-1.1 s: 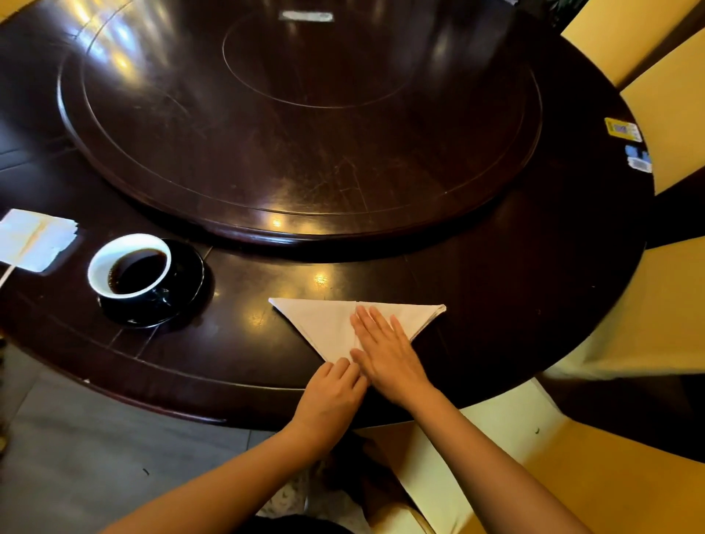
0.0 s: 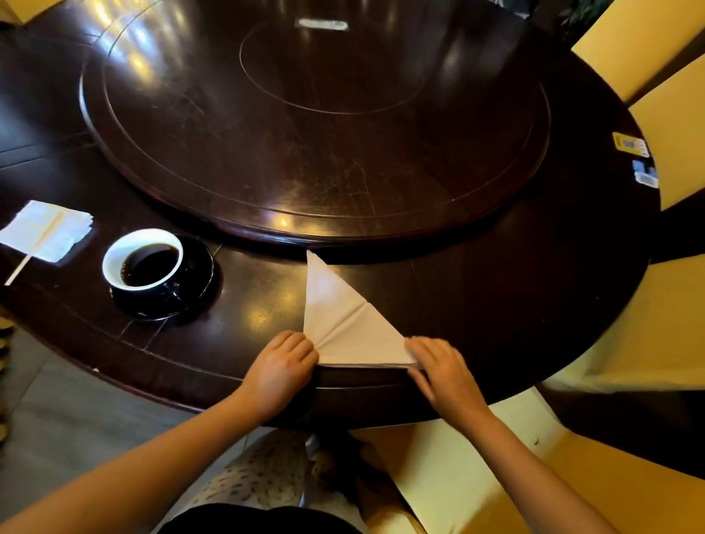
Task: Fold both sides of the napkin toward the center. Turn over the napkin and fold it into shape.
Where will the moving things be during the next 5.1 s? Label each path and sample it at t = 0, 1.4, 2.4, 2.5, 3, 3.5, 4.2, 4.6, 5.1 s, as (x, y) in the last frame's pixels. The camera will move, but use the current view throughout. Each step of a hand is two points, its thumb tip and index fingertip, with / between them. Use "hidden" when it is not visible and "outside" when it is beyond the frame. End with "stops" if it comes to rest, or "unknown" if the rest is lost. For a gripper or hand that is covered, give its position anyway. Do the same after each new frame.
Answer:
white cloth napkin: (345, 327) (335, 305) (326, 319) (326, 320) (336, 337) (344, 336) (346, 335) (341, 345) (343, 337)
left hand: (312, 367)/(311, 365) (307, 348)/(297, 351) (288, 342)/(287, 346) (286, 341)/(287, 345) (284, 349)/(282, 354) (284, 358)/(281, 359) (285, 353)/(281, 356) (283, 352)/(283, 344) (314, 385)/(308, 381)
right hand: (411, 365)/(408, 340) (354, 246)/(352, 248) (338, 262)/(341, 267) (345, 275)/(344, 285) (356, 306)/(366, 306) (298, 360)/(295, 329) (304, 360)/(298, 325) (356, 308)/(359, 287) (362, 377)/(352, 353)

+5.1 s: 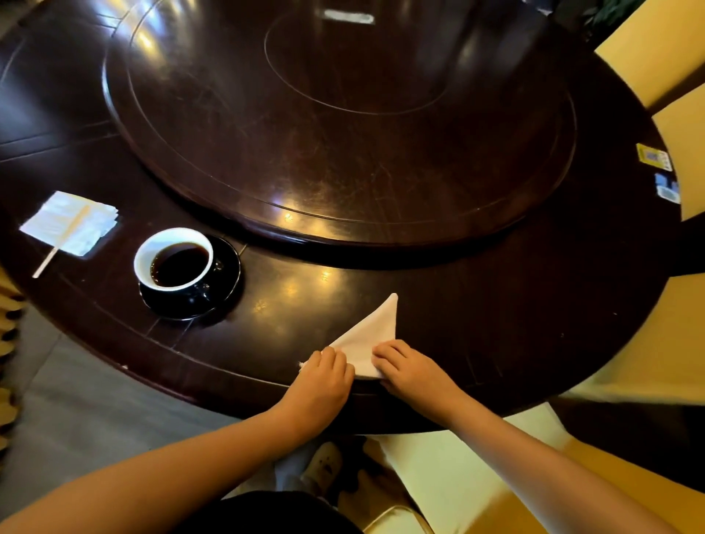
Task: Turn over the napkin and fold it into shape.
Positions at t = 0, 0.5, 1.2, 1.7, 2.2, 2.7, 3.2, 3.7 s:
white cloth napkin: (367, 344) (370, 331) (356, 353) (345, 357) (329, 336) (265, 307) (275, 306) (280, 310)
left hand: (338, 390)/(332, 386) (339, 361)/(340, 350) (333, 354)/(329, 363) (312, 361)/(308, 365) (284, 357)/(291, 345) (242, 347)/(242, 341) (242, 348)/(240, 347) (242, 355)/(240, 345)
right hand: (384, 384)/(375, 360) (382, 335)/(382, 332) (374, 288)/(380, 306) (386, 351)/(388, 325) (356, 338)/(354, 335) (292, 277)/(283, 273) (317, 291)/(310, 286) (308, 264)/(314, 285)

